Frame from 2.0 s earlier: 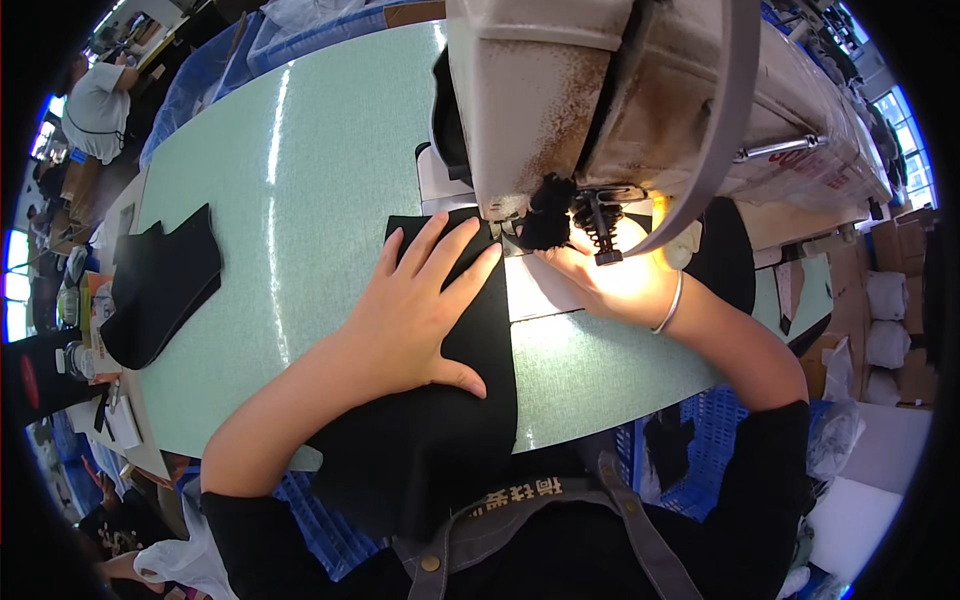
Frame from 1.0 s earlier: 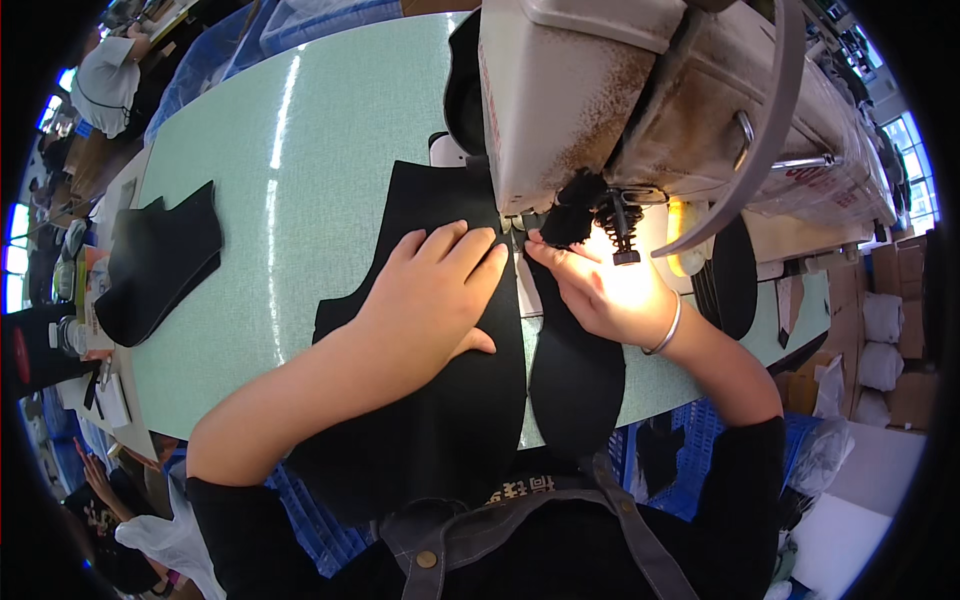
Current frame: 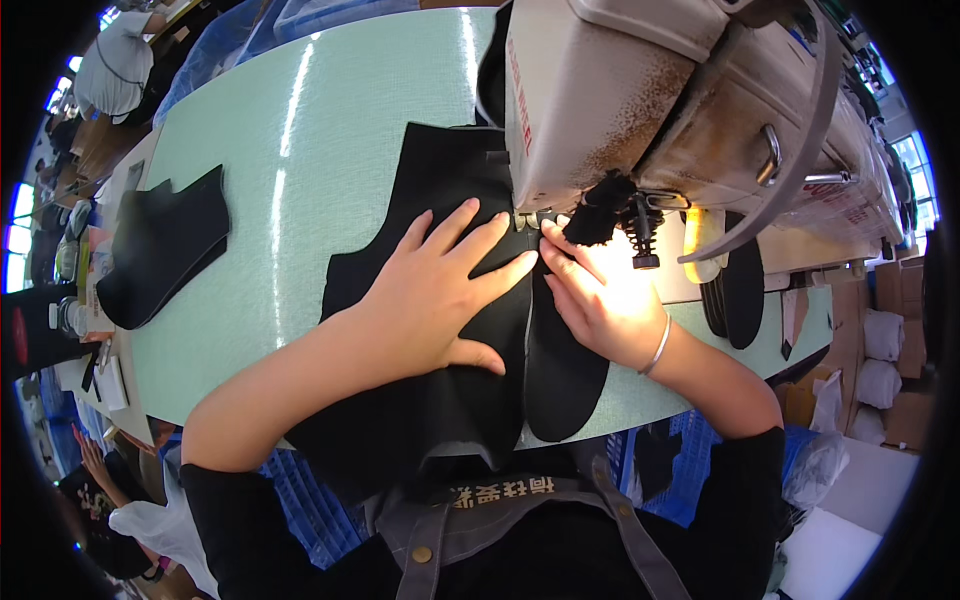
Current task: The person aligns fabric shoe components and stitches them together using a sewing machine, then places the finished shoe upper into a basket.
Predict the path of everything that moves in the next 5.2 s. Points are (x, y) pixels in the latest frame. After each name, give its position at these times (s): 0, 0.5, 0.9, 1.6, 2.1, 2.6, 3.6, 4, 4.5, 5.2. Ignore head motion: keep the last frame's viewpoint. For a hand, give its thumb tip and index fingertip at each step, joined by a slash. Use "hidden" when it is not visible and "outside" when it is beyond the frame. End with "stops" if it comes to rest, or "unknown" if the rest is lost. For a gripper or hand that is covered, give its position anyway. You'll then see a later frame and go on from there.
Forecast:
black fabric shoe upper panel: (427, 307) (420, 290) (404, 286) stops
black fabric sole piece: (567, 337) (569, 305) (568, 290) stops
stitched gray and black fabric bootie: (492, 72) (492, 72) (543, 16) (454, 20) (457, 20) (464, 19) (197, 211) (261, 492) (299, 569) (315, 515)
small thread snips: hidden hidden hidden (597, 95) (561, 93) (579, 93) hidden hidden hidden hidden
left hand: (488, 363)/(524, 257) (488, 316)/(524, 235) (512, 97)/(523, 90) (526, 94)/(504, 81) (528, 89)/(507, 78) (532, 89)/(513, 77) (257, 113)/(254, 114) (285, 448)/(297, 396) (326, 556)/(331, 498) (386, 474)/(385, 418)
right hand: (559, 283)/(546, 247) (565, 256)/(550, 218) (679, 208)/(686, 205) (614, 108)/(615, 121) (571, 102)/(571, 108) (611, 116)/(613, 105) (672, 192)/(666, 163) (506, 376)/(427, 373) (355, 378)/(323, 394) (435, 529)/(413, 529)

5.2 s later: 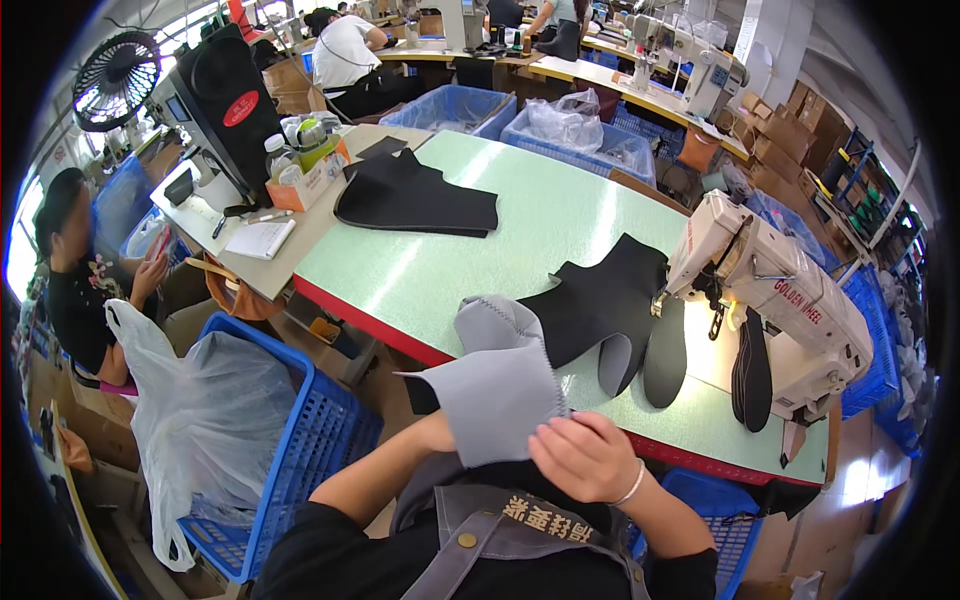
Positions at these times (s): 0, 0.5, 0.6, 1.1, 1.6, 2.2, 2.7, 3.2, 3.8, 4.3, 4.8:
black fabric shoe upper panel: (600, 300) (600, 300) (600, 300) (600, 300) (600, 300) (600, 300) (600, 300) (600, 300) (582, 312) (578, 309) (578, 300)
stitched gray and black fabric bootie: (495, 382) (456, 377) (468, 378) (452, 415) (503, 447) (604, 425) (700, 479) (884, 439) hidden hidden hidden
left hand: (497, 430)/(519, 392) (501, 348)/(520, 320) (511, 358)/(530, 332) (465, 404)/(490, 391) (543, 425)/(556, 413) (516, 472)/(547, 447) (595, 424)/(600, 430) (611, 305)/(616, 310) (612, 371)/(637, 326) (590, 382)/(633, 341) (603, 365)/(637, 330)
right hand: (548, 453)/(539, 441) (460, 500)/(453, 488) (461, 502)/(454, 491) (503, 502)/(503, 485) (611, 431)/(624, 437) (721, 387)/(715, 407) (770, 466)/(773, 481) unknown

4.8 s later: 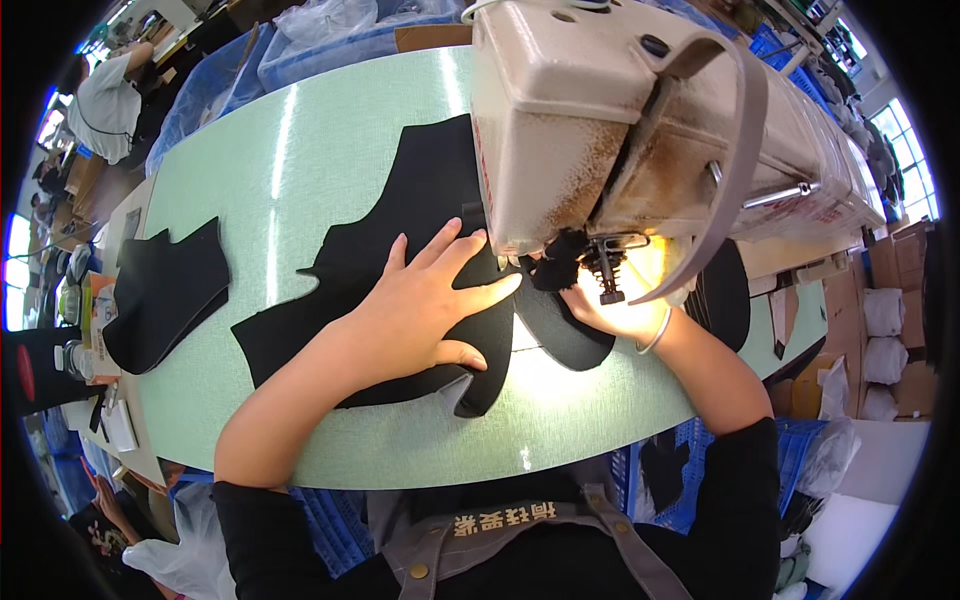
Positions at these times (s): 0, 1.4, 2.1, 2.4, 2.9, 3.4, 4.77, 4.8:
black fabric shoe upper panel: (398, 270) (432, 250) (418, 250) (399, 281) stops
black fabric sole piece: (561, 312) (541, 305) (541, 305) (541, 305) (541, 305) (541, 305) (553, 304) (551, 304)
left hand: (470, 368)/(498, 283) (511, 414)/(499, 397) (576, 436)/(551, 407) (543, 442)/(539, 425) (535, 422)/(537, 409) (499, 410)/(515, 408) (473, 420)/(476, 417) (474, 421)/(477, 418)
right hand: (555, 293)/(548, 269) (652, 454)/(621, 466) (633, 445)/(625, 437) (637, 419)/(621, 440) (646, 389)/(618, 407) (634, 401)/(615, 422) (553, 339)/(531, 305) (554, 337)/(531, 304)

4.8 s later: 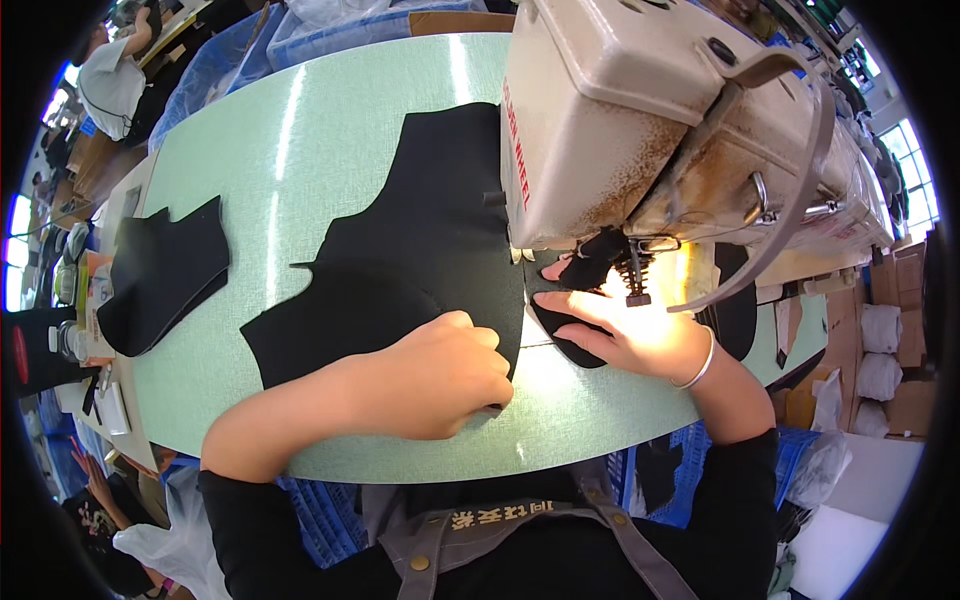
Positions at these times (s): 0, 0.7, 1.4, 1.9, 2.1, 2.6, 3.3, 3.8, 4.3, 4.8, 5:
black fabric shoe upper panel: (413, 270) (398, 237) (387, 201) (388, 208) (386, 211) (386, 208) (392, 196) (393, 228) (398, 233) (403, 231) (407, 234)
black fabric sole piece: (567, 300) (555, 278) (547, 262) (544, 257) (544, 258) (542, 254) (540, 253) (541, 258) (545, 266) stops
left hand: (481, 416)/(483, 412) (487, 357)/(492, 352) (479, 305)/(499, 302) (499, 298)/(504, 291) (500, 299)/(504, 293) (502, 290)/(511, 271) (457, 264)/(480, 243) (483, 304)/(485, 301) (473, 311)/(479, 302) (489, 301)/(490, 300) (469, 300)/(476, 292)
right hand: (566, 334)/(546, 298) (574, 293)/(563, 274) (573, 283)/(548, 257) (578, 286)/(546, 266) (574, 295)/(539, 272) (575, 279)/(543, 256) (585, 268)/(593, 261) (552, 284)/(548, 267) (575, 287)/(575, 279) (564, 276)/(544, 252) (582, 287)/(576, 275)

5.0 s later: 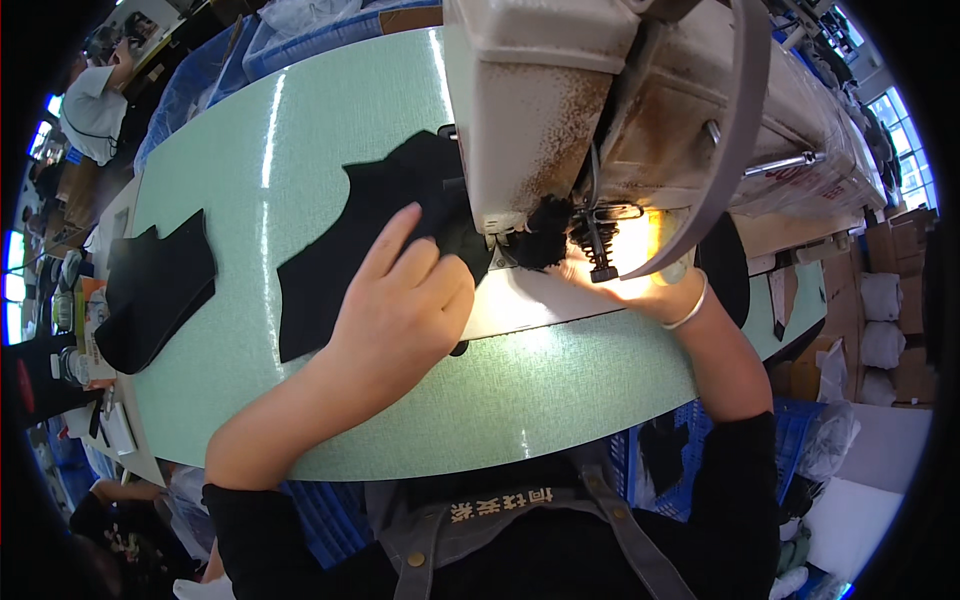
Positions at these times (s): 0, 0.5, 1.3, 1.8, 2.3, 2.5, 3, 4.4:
black fabric shoe upper panel: (382, 232) (398, 236) (400, 231) (410, 239) (416, 232) (423, 233) (426, 237) (435, 240)
black fabric sole piece: (525, 255) (526, 254) (538, 249) (538, 253) (542, 271) (537, 271) (534, 275) (531, 261)
left hand: (446, 293)/(451, 285) (465, 319)/(476, 300) (328, 345)/(361, 303) (399, 330)/(395, 333) (443, 317)/(461, 292) (452, 317)/(466, 288) (467, 311)/(484, 282) (454, 325)/(473, 296)
right hand: (563, 272)/(555, 259) (557, 275)/(520, 254) (617, 268)/(596, 241) (594, 259)/(580, 263) (551, 267)/(523, 246) (564, 287)/(533, 264) (551, 296)/(524, 267) (570, 308)/(554, 294)

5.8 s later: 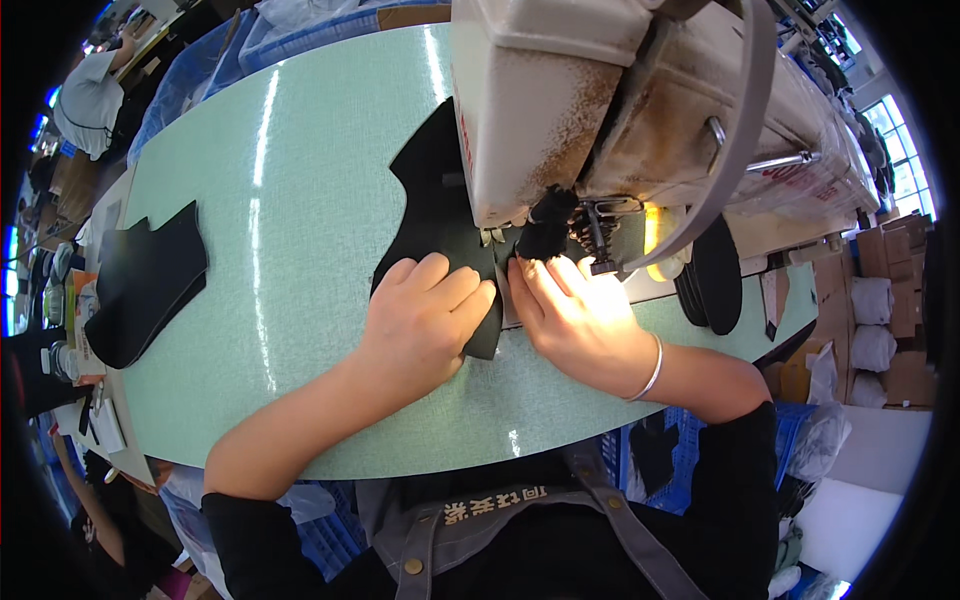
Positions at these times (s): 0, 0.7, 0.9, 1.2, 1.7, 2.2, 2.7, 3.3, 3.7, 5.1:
black fabric shoe upper panel: (438, 225) (438, 209) (430, 191) (425, 174) (424, 173) (438, 185) (434, 185) (436, 182) (438, 179) (432, 172)
left hand: (459, 320)/(479, 299) (469, 305)/(480, 298) (465, 292)/(476, 282) (462, 276)/(472, 262) (468, 285)/(477, 274) (459, 276)/(476, 264) (459, 269)/(473, 262) (466, 264)/(476, 250) (462, 265)/(474, 251) (455, 290)/(459, 295)
right hand: (537, 312)/(523, 268) (534, 309)/(521, 268) (531, 309)/(516, 264) (538, 297)/(516, 253) (535, 303)/(511, 261) (578, 251)/(583, 243) (562, 292)/(525, 267) (528, 297)/(506, 267) (532, 291)/(498, 257) (544, 268)/(525, 244)

